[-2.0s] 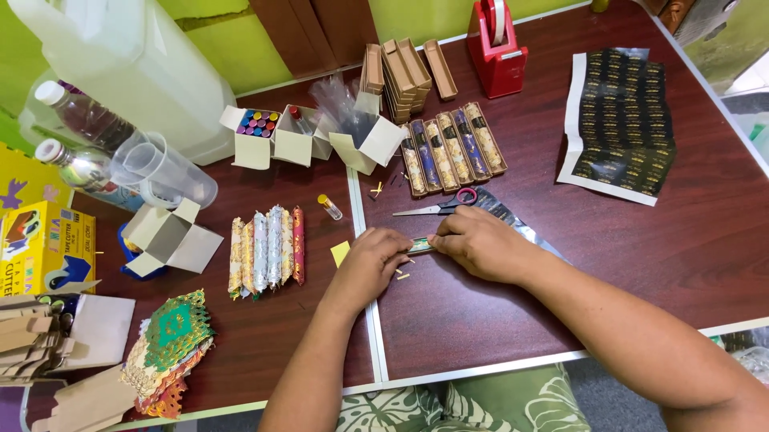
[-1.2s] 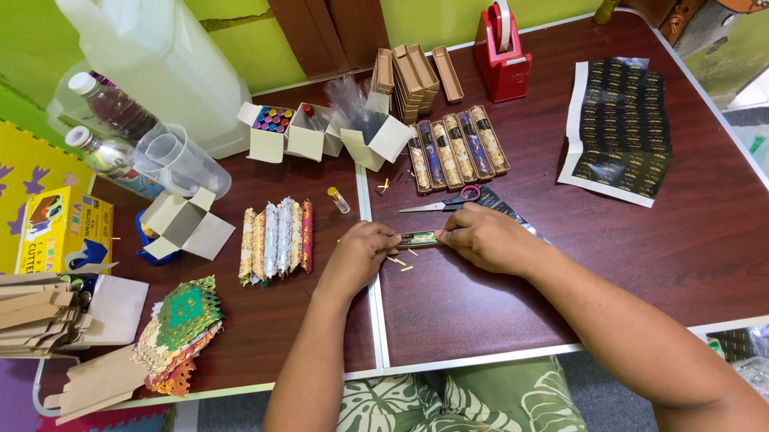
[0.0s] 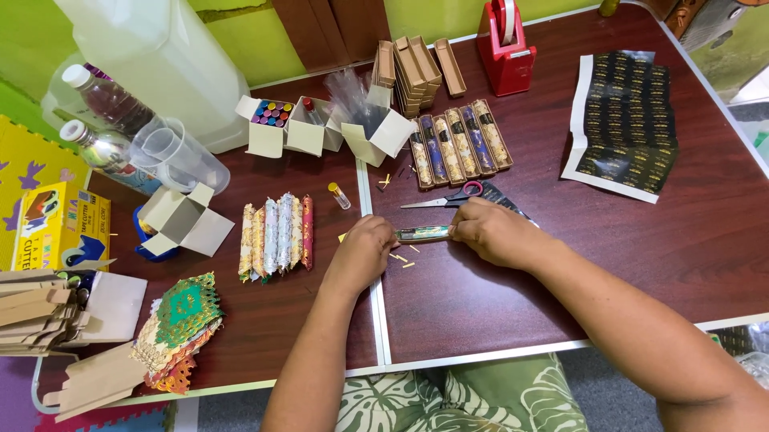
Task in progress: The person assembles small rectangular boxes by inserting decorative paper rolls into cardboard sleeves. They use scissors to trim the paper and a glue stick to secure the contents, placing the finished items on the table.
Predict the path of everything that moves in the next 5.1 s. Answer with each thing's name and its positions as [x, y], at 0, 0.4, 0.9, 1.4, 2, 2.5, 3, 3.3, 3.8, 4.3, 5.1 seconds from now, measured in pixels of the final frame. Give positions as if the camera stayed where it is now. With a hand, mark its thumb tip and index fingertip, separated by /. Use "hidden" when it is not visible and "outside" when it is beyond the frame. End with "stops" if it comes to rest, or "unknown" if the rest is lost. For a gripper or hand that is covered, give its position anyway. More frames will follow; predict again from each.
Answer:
cardboard box with green patterned roll: [424, 234] [425, 235] [447, 209] [436, 220] [427, 220] [420, 226] [417, 229] [417, 230] [422, 230] [422, 230] [434, 230]
left hand: [391, 243]/[392, 248] [393, 244]/[392, 244] [401, 237]/[392, 209] [405, 246]/[400, 200] [408, 245]/[412, 215] [400, 235]/[408, 223] [397, 236]/[404, 222] [398, 239]/[402, 213] [401, 242]/[405, 210] [402, 241]/[404, 212] [397, 239]/[399, 212]
right hand: [453, 237]/[460, 240] [454, 242]/[457, 235] [477, 220]/[474, 200] [459, 239]/[442, 217] [444, 234]/[435, 225] [439, 237]/[439, 233] [441, 240]/[439, 236] [442, 243]/[421, 225] [439, 240]/[415, 234] [436, 240]/[414, 230] [460, 243]/[436, 197]

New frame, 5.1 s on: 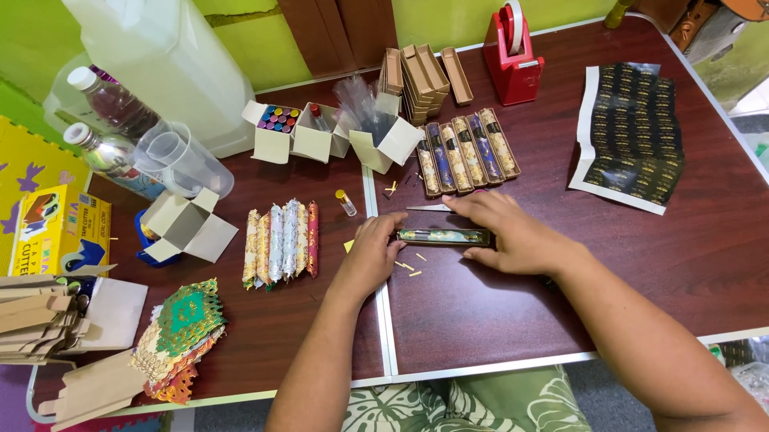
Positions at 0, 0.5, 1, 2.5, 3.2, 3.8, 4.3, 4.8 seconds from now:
cardboard box with green patterned roll: [442, 238] [441, 236] [439, 235] [439, 235] [437, 234] [436, 234] [430, 239] [461, 202]
left hand: [404, 246]/[406, 220] [402, 246]/[405, 219] [403, 246]/[404, 220] [401, 244]/[411, 239] [401, 242]/[413, 239] [400, 242]/[413, 239] [406, 244]/[417, 243] [401, 238]/[398, 205]
right hand: [469, 252]/[445, 205] [468, 252]/[449, 222] [470, 243]/[456, 225] [467, 245]/[464, 233] [463, 244]/[466, 239] [462, 240]/[465, 236] [446, 247]/[446, 243] [480, 217]/[482, 218]

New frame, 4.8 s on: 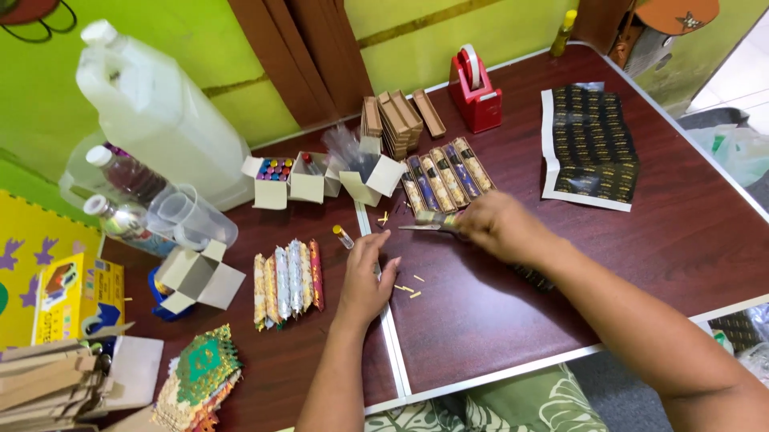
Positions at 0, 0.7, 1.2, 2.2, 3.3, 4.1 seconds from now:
cardboard box with green patterned roll: [447, 222] [481, 151] [477, 152] [484, 162] stops
black sticker strip with yellow backing: [529, 274] [529, 274] [529, 274] [518, 227] [538, 230] [521, 249]
left hand: [396, 262]/[390, 232] [406, 272]/[404, 247] [406, 269]/[403, 247] [408, 272]/[404, 254] stops
right hand: [465, 233]/[468, 234] [490, 164]/[488, 155] [475, 163]/[479, 158] [511, 302]/[505, 258] [537, 269]/[544, 247] [539, 271]/[549, 247]

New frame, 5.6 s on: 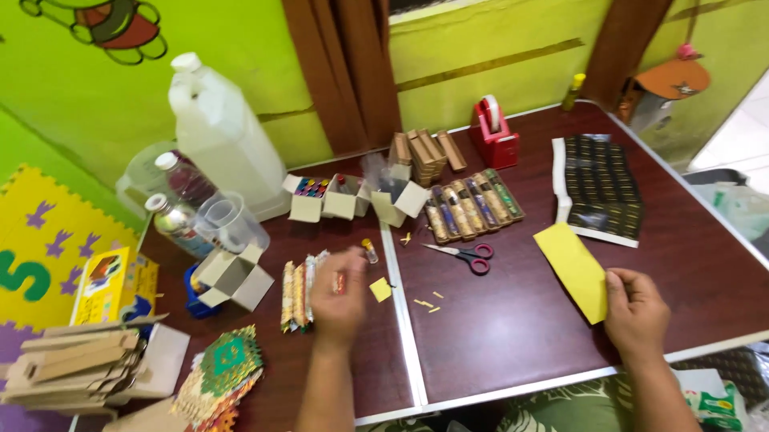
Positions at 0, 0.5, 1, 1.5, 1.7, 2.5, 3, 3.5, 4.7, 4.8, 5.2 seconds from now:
small yellow paper scraps: [429, 302] [429, 302] [429, 302] [429, 302] [429, 302] [429, 302] [429, 302] [427, 301] [410, 261] stops
left hand: [359, 265]/[364, 259] [300, 263]/[297, 256] [253, 247]/[254, 244] [342, 221]/[349, 217] [362, 225]/[367, 223] [378, 235]/[384, 232] [392, 263]/[393, 261] [362, 271]/[368, 272] [389, 295]/[384, 277] stops
right hand: [613, 277]/[611, 274] [603, 277]/[610, 272] [594, 278]/[595, 275] [418, 354]/[415, 335] [416, 341]/[418, 342] [443, 320]/[441, 326] [478, 294]/[478, 294] [431, 354]/[440, 304] [394, 267]/[415, 226] [393, 267]/[415, 226] [393, 246]/[411, 215]

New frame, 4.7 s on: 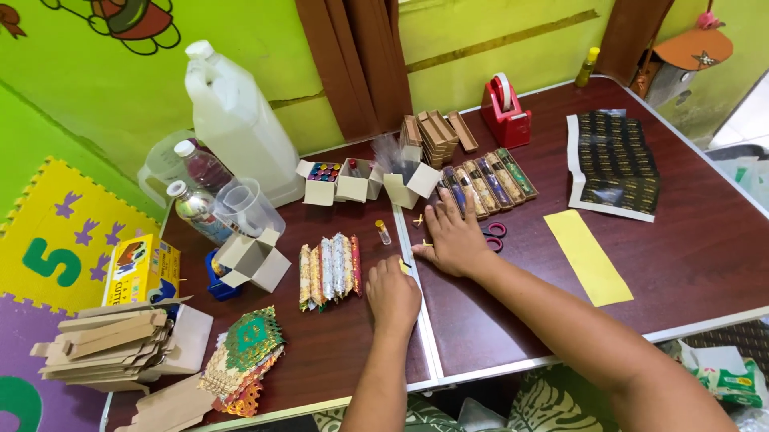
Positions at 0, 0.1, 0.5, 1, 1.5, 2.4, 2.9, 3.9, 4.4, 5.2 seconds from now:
right hand: [408, 249]/[428, 209] [407, 250]/[429, 210] [407, 229]/[424, 199] [395, 253]/[405, 225] [414, 283]/[405, 257] [415, 288]/[418, 255] [415, 287]/[419, 249] [416, 291]/[417, 264] [412, 291]/[412, 259] [415, 294]/[418, 268]

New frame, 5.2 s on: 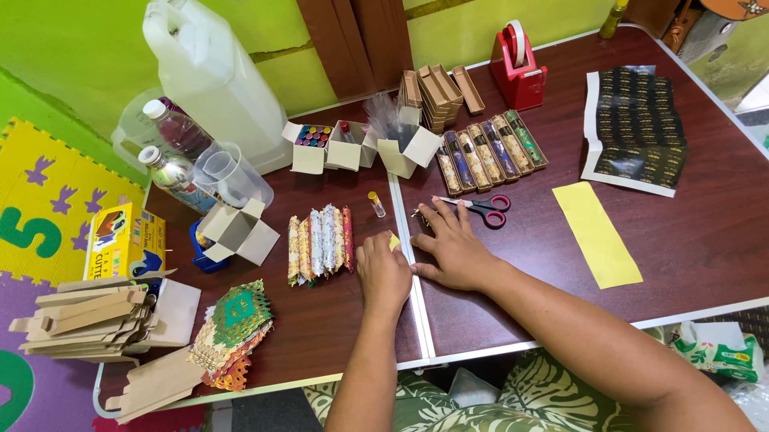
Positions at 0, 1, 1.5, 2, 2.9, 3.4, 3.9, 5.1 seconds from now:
left hand: [398, 251]/[391, 236] [391, 247]/[389, 233] [420, 234]/[418, 220] [416, 230]/[417, 228] [408, 229]/[410, 228] [417, 238]/[417, 233] [415, 234]/[415, 222] [418, 232]/[417, 231]
right hand: [410, 271]/[414, 243] [440, 218]/[430, 215] [431, 229]/[424, 213] [427, 235]/[419, 216] [433, 223]/[422, 204] [428, 218]/[425, 203] [432, 227]/[422, 207] [435, 232]/[420, 205]

